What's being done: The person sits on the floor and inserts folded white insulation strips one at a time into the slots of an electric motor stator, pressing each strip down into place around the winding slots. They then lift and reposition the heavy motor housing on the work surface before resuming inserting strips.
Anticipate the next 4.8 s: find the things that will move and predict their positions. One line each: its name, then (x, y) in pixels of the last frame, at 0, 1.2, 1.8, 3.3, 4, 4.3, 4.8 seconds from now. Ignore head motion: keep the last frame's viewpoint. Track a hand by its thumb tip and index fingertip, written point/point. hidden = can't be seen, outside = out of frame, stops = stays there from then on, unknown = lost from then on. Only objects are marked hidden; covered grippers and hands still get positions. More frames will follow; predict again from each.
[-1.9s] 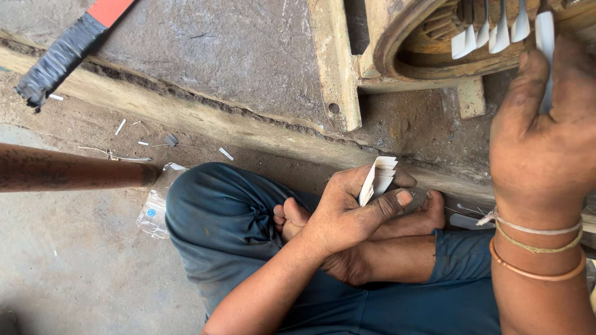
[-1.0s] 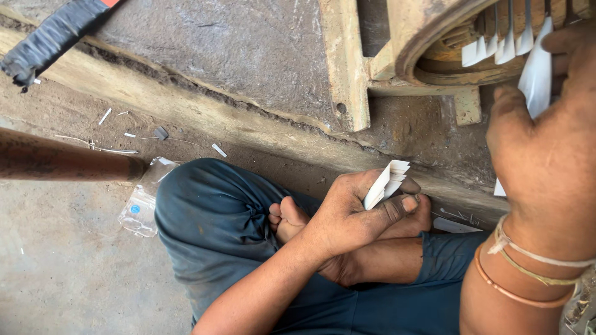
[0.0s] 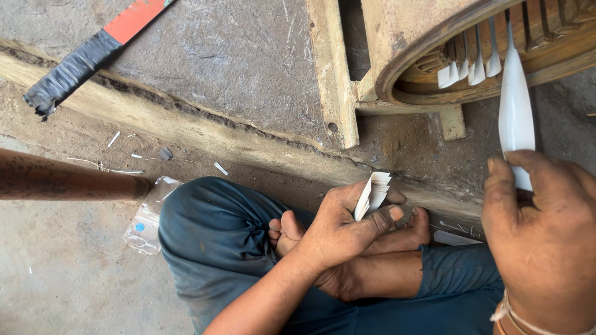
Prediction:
bundle of folded white insulation strips: (372, 195) (377, 199) (377, 200) (346, 191) (366, 198) (362, 201) (347, 192)
folded white insulation strip: (516, 114) (516, 86) (514, 66) stops
folded white insulation strip: hidden hidden hidden (369, 224) (420, 247) (409, 226) (537, 69)
left hand: (398, 215)/(397, 206) (400, 218)/(402, 214) (394, 221)/(399, 215) (389, 199)/(378, 196) (394, 233)/(400, 206) (395, 220)/(397, 207) (385, 198)/(386, 179)
right hand: (497, 164)/(513, 163) (520, 121)/(520, 122) (518, 95)/(503, 95) (377, 228)/(386, 206) (420, 236)/(411, 229) (403, 236)/(399, 219) (550, 121)/(548, 106)

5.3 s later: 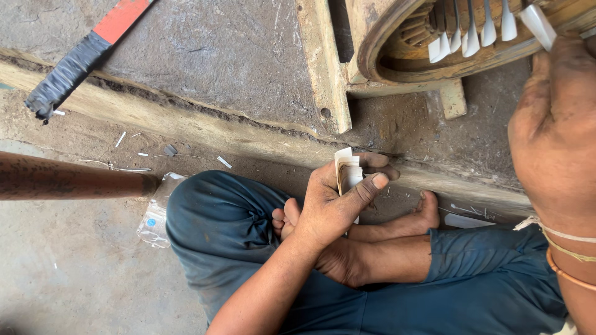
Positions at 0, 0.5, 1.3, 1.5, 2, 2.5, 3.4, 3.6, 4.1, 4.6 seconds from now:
bundle of folded white insulation strips: (348, 175) (351, 174) (344, 187) (345, 184) (345, 181) (344, 176) (346, 198) (363, 199) (370, 204) (358, 184)
folded white insulation strip: (539, 27) (529, 44) (513, 72) (514, 70) (519, 53) (507, 63) (534, 37) hidden hidden hidden
left hand: (383, 179)/(385, 162) (382, 180)/(385, 165) (376, 183)/(379, 168) (376, 183)/(376, 169) (374, 177)/(376, 167) (372, 171)/(374, 162) (352, 195)/(368, 185) (368, 188)/(378, 182) (383, 179)/(378, 170) (386, 184)/(380, 176)
right hand: (562, 90)/(549, 61) (537, 78)/(538, 54) (495, 142)/(532, 88) (502, 134)/(520, 95) (490, 105)/(530, 60) (520, 102)/(540, 78) (535, 86)/(520, 80) (531, 80)/(516, 79) (408, 212)/(414, 181) (413, 198)/(420, 180)

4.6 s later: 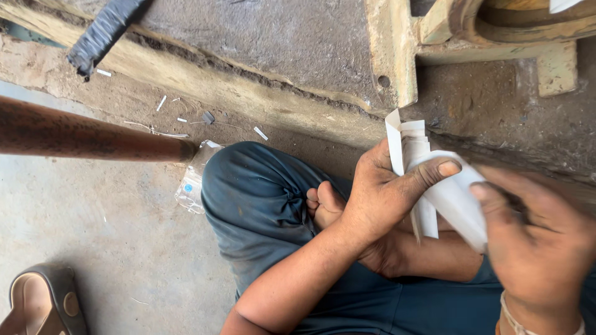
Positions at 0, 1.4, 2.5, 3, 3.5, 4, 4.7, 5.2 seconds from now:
bundle of folded white insulation strips: (411, 167) (388, 175) (392, 180) (392, 184) (386, 185) (390, 192) (401, 190) (406, 198)
folded white insulation strip: (456, 197) (536, 78) outside (556, 51) (567, 1) outside outside outside
left hand: (446, 170)/(438, 160) (426, 151)/(426, 138) (427, 154)/(430, 148) (424, 155)/(429, 151) (412, 152)/(417, 151) (400, 174)/(402, 171) (430, 168)/(426, 165) (433, 166)/(428, 164)
right hand: (477, 188)/(489, 168) (517, 71)/(534, 72) (538, 28)/(555, 28) (513, 103)/(521, 113) (519, 62)/(527, 55) (499, 37)/(516, 14) (483, 39)/(505, 7) (497, 19)/(515, 3)

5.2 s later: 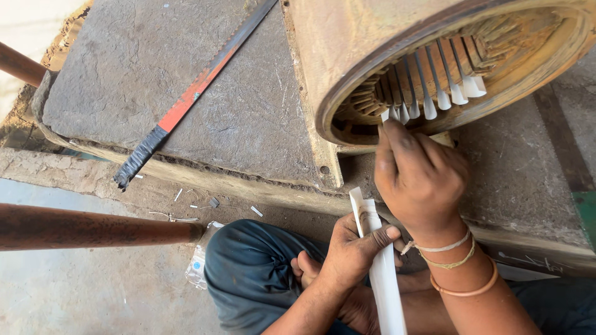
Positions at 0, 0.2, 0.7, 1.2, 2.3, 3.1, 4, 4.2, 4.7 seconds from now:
bundle of folded white insulation strips: (379, 261) (369, 257) (360, 240) (346, 231) (357, 240) (355, 243) (345, 233) (333, 231) (328, 232)
folded white insulation strip: hidden hidden hidden hidden hidden hidden (391, 236) (405, 251) (414, 235)
left hand: (394, 229)/(395, 228) (379, 221)/(376, 220) (374, 219)/(368, 215) (358, 211)/(351, 202) (372, 219)/(367, 212) (370, 223)/(365, 217) (371, 228)/(373, 212) (359, 226)/(361, 204) (355, 219)/(354, 203)
right hand: (384, 130)/(389, 121) (377, 217)/(389, 198) (380, 261)/(380, 254) (428, 167)/(426, 160) (435, 119)/(426, 127) (437, 122)/(427, 140) (401, 239)/(399, 224) (414, 251)/(406, 237) (408, 219)/(407, 210)

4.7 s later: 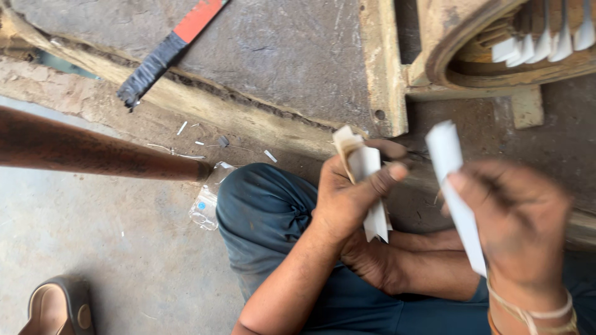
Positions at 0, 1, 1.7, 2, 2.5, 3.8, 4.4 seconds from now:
bundle of folded white insulation strips: (365, 182) (371, 185) (376, 189) (376, 189) (376, 189) (355, 205) (377, 190)
folded white insulation strip: (458, 195) (482, 123) (499, 100) (519, 83) (498, 51) (494, 42) (494, 42)
left hand: (400, 172)/(398, 154) (407, 175)/(403, 166) (413, 176)/(408, 170) (412, 176)/(407, 173) (408, 176)/(402, 173) (359, 176)/(365, 175) (389, 166)/(388, 148)
right hand: (457, 178)/(456, 169) (483, 77)/(481, 84) (475, 152)/(491, 144) (482, 118)/(489, 105) (463, 79)/(469, 73) (403, 166)/(408, 148) (390, 163)/(396, 159)

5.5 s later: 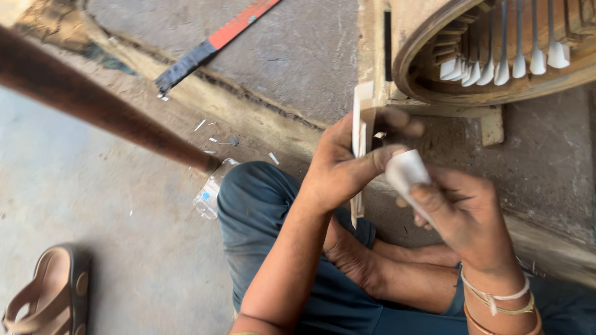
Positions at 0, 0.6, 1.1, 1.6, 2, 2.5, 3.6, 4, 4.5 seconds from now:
bundle of folded white insulation strips: (361, 149) (362, 159) (364, 165) (342, 161) (358, 172) (390, 198) (284, 163) (268, 162) (266, 164)
folded white insulation strip: (412, 181) (413, 186) (414, 206) (439, 146) (439, 141) (452, 140) (437, 101) (424, 84) (422, 75)
left hand: (395, 152)/(399, 118) (402, 171)/(399, 148) (404, 167)/(401, 163) (375, 151)/(382, 142) (394, 169)/(397, 163) (433, 193)/(433, 199) (290, 133)/(303, 135) (247, 113)/(262, 118) (244, 115)/(256, 121)
right hand: (415, 187)/(403, 171) (425, 178)/(415, 172) (411, 185)/(404, 183) (445, 104)/(439, 114) (450, 92)/(440, 105) (446, 82)/(438, 102) (422, 102)/(424, 102) (408, 113)/(416, 90) (412, 94)/(429, 80)

